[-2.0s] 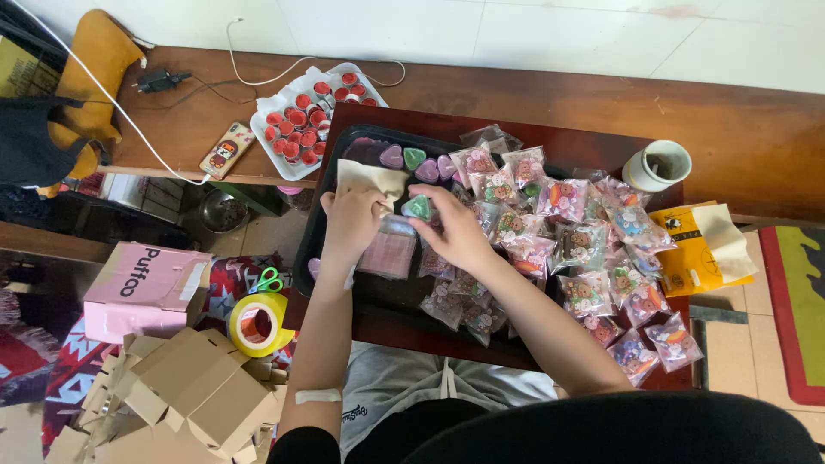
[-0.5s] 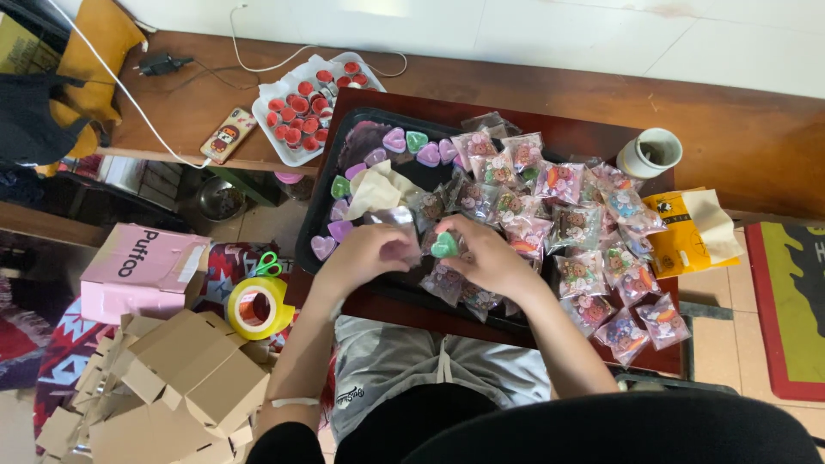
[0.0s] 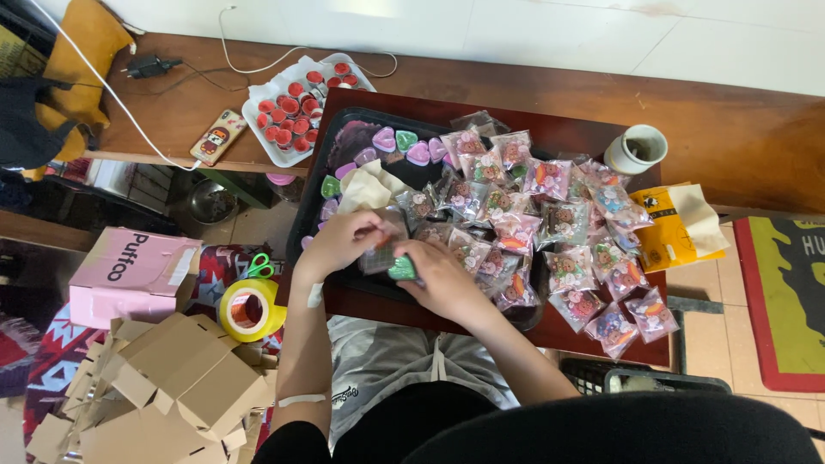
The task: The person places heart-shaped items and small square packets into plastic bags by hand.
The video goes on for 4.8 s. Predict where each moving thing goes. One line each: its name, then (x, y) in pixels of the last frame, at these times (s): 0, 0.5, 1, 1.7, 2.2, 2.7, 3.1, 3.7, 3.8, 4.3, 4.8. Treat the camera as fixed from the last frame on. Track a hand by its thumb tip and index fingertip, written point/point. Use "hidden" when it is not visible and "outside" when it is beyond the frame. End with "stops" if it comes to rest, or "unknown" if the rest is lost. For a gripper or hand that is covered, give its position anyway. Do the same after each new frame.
green heart-shaped candle: (402, 268) (389, 275) (389, 275) (471, 192) (469, 194) (464, 197) (465, 198) (462, 192) (458, 195) (456, 208) hidden
small pink printed plastic bag: (385, 235) (374, 190) (379, 147) (427, 171) (436, 180) (438, 183) (438, 184) (442, 186) (443, 187) (451, 196) (461, 204)
left hand: (381, 236)/(381, 227) (361, 174)/(364, 170) (376, 137)/(366, 122) (418, 171)/(409, 155) (435, 177)/(426, 171) (437, 177)/(428, 175) (435, 177)/(427, 172) (445, 196)/(451, 178) (446, 199)/(449, 179) (448, 204)/(451, 183) (451, 197)/(449, 192)
right hand: (400, 284)/(400, 256) (394, 285)/(393, 257) (390, 289)/(391, 259) (462, 206)/(476, 177) (466, 213)/(475, 182) (467, 215)/(471, 188) (470, 214)/(477, 189) (471, 212)/(475, 193) (469, 213)/(468, 193) (469, 214)/(471, 201) (484, 205)/(487, 196)

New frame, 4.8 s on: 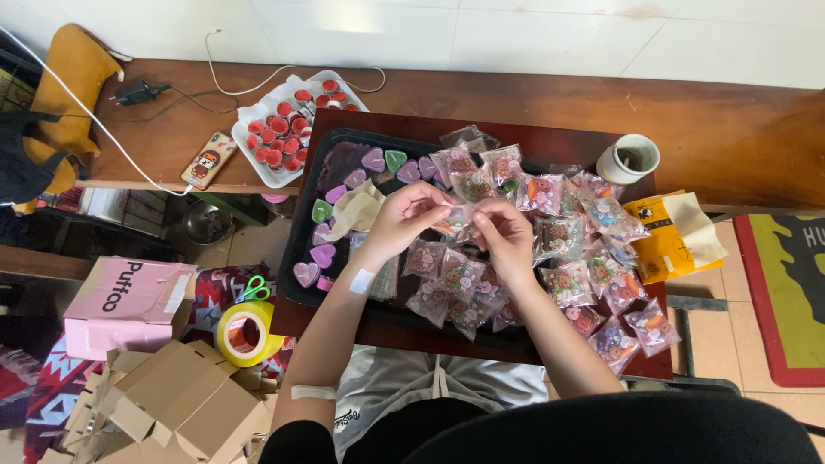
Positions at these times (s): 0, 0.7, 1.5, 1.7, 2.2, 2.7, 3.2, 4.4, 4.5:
small pink printed plastic bag: (455, 219) (462, 206) (465, 200) (465, 204) (465, 210) (458, 210) (465, 210) hidden hidden
left hand: (444, 212)/(442, 206) (447, 209)/(444, 203) (440, 211)/(426, 178) (441, 216)/(434, 178) (446, 220)/(451, 205) (447, 213)/(452, 195) (453, 224)/(454, 194) (406, 180)/(398, 168) (394, 198)/(389, 183)
right hand: (479, 217)/(481, 208) (492, 209)/(485, 212) (480, 217)/(484, 204) (479, 217)/(475, 210) (486, 217)/(483, 206) (480, 218)/(482, 220) (491, 214)/(483, 214) (461, 236)/(465, 227) (431, 243)/(433, 232)

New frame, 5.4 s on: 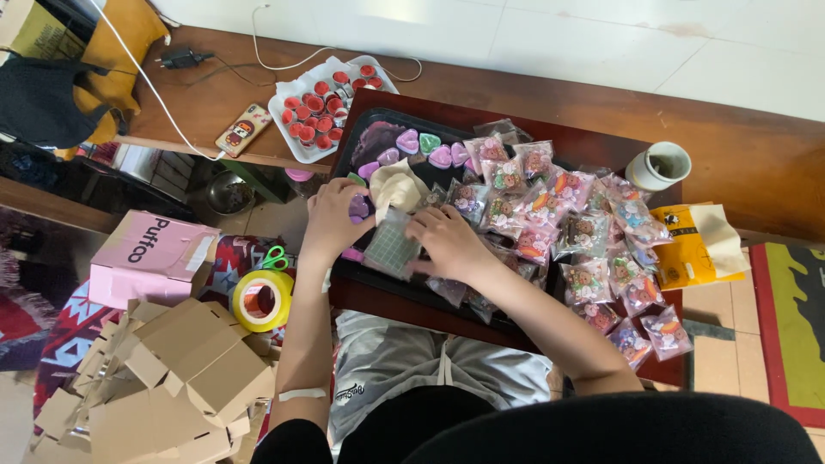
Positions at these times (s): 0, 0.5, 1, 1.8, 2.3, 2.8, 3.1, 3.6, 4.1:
stack of small plastic bags: (393, 245) (397, 244) (417, 253) stops
cream paper tissue: (397, 188) (397, 188) (397, 188) (436, 198) (460, 159) (461, 178) (468, 173) (471, 180) (453, 172)
light purple heart-shaped candle: (360, 206) (364, 198) (370, 190) (441, 172) (464, 193) (458, 190) (455, 190) (437, 182) (409, 160)
left hand: (375, 220)/(365, 193) (375, 223)/(373, 186) (379, 209)/(371, 178) (442, 195)/(433, 157) (465, 217)/(467, 180) (459, 214)/(465, 170) (459, 212)/(458, 170) (452, 200)/(443, 157) (428, 172)/(413, 140)
right hand: (410, 271)/(412, 233) (408, 260)/(412, 254) (431, 208)/(432, 206) (447, 195)/(452, 183) (479, 179)/(468, 173) (477, 175)/(455, 167) (475, 177)/(459, 171) (459, 189)/(451, 181) (435, 204)/(434, 186)

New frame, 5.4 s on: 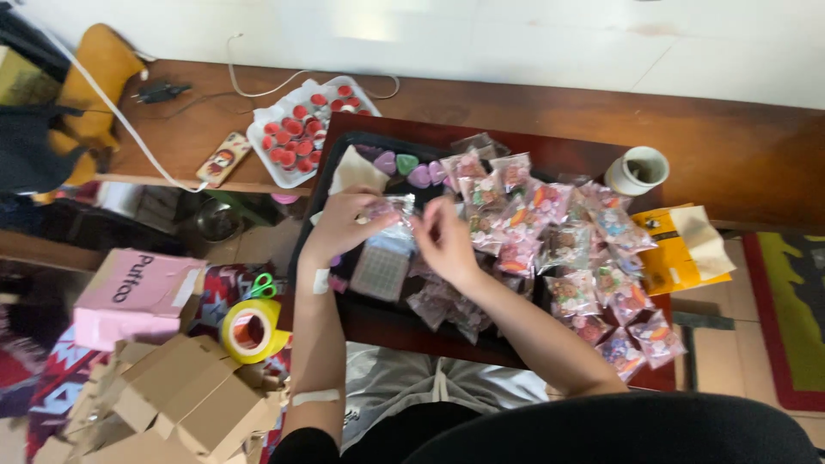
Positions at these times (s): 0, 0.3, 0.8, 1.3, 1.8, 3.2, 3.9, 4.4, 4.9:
light purple heart-shaped candle: (378, 210) (378, 197) (333, 174) (378, 168) (366, 176) (401, 207) (406, 209) (426, 200) (421, 203)
small green checked plastic bag: (393, 219) (386, 201) (360, 174) (409, 183) (424, 172) (401, 228) (393, 231) (377, 201) (378, 201)
left hand: (394, 221)/(388, 208) (392, 198)/(382, 190) (341, 172)/(340, 166) (384, 195)/(388, 177) (361, 182)/(373, 165) (414, 228)/(409, 184) (409, 234)/(403, 178) (387, 197)/(382, 186) (384, 197)/(377, 185)
right hand: (413, 220)/(423, 216) (392, 287)/(385, 270) (404, 298)/(399, 279) (414, 211)/(417, 195) (431, 206)/(435, 201) (424, 224)/(413, 197) (412, 225)/(410, 197) (440, 203)/(433, 192) (440, 200)/(422, 197)

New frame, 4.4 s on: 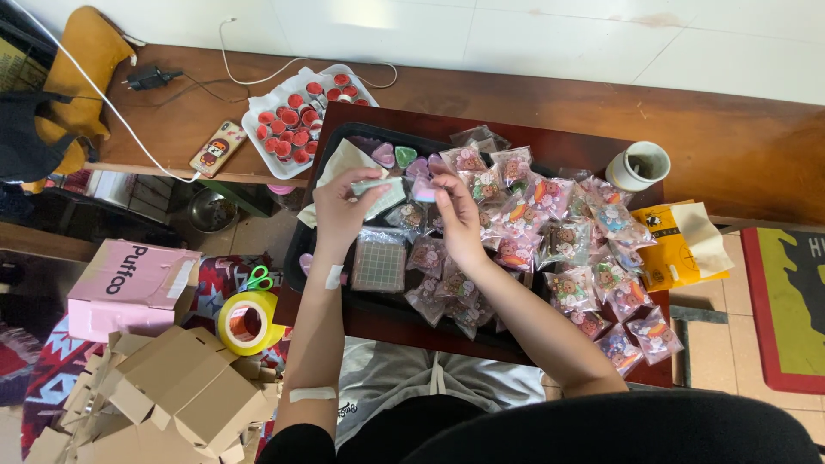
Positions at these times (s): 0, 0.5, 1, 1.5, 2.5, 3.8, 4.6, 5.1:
small green checked plastic bag: (375, 192) (375, 192) (386, 199) (391, 204) (395, 206) (409, 208) stops
left hand: (385, 188)/(380, 176) (382, 188)/(374, 175) (399, 200)/(387, 184) (404, 208)/(396, 194) (412, 219)/(405, 185) (404, 205)/(398, 196) (396, 197)/(393, 184) (393, 199)/(396, 196)
right hand: (439, 194)/(431, 183) (439, 192)/(420, 188) (446, 190)/(425, 188) (449, 187)/(433, 182) (432, 196)/(434, 209) (428, 198)/(445, 176) (431, 195)/(433, 189) (435, 199)/(436, 199)

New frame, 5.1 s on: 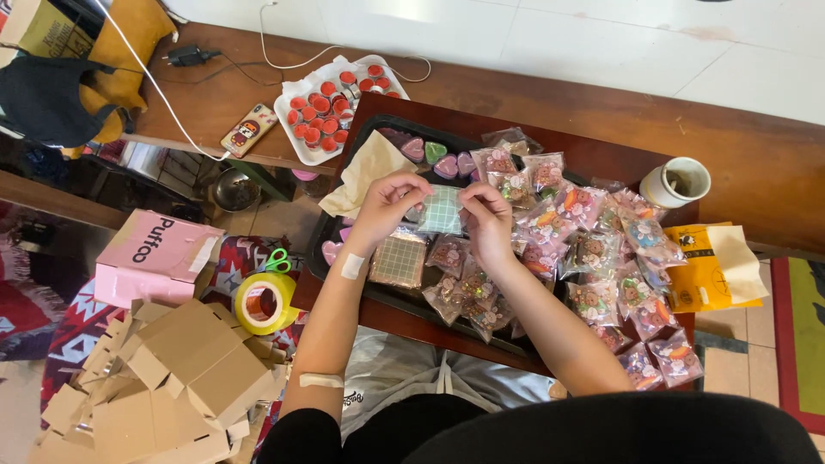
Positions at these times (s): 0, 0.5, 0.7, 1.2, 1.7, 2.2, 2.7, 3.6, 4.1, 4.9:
stack of small plastic bags: (398, 259) (398, 259) (398, 259) (398, 259) (398, 259) (398, 259) (406, 258) (425, 226) (433, 225) hidden
cream paper tissue: (366, 171) (366, 171) (366, 171) (366, 171) (366, 171) (366, 171) (366, 171) (445, 195) (517, 171) (519, 163)
small green checked plastic bag: (441, 209) (437, 210) (437, 209) (440, 206) (513, 187) hidden hidden hidden hidden hidden
bright purple heart-shaped candle: hidden hidden hidden hidden hidden hidden hidden (377, 224) (431, 158) (484, 204)
left hand: (424, 193)/(428, 191) (420, 191)/(422, 190) (421, 190)/(425, 186) (420, 202)/(414, 180) (416, 180)/(410, 161) (384, 162)/(399, 157) (379, 216)/(368, 209) (379, 229)/(371, 204) (438, 174)/(431, 136) (486, 217)/(490, 169)
right hand: (466, 197)/(467, 197) (469, 202)/(460, 201) (457, 198)/(455, 196) (461, 202)/(470, 189) (510, 176)/(511, 170) (492, 223)/(498, 210) (429, 275)/(425, 252) (442, 205)/(447, 191) (517, 172)/(522, 158) (499, 183)/(487, 170)

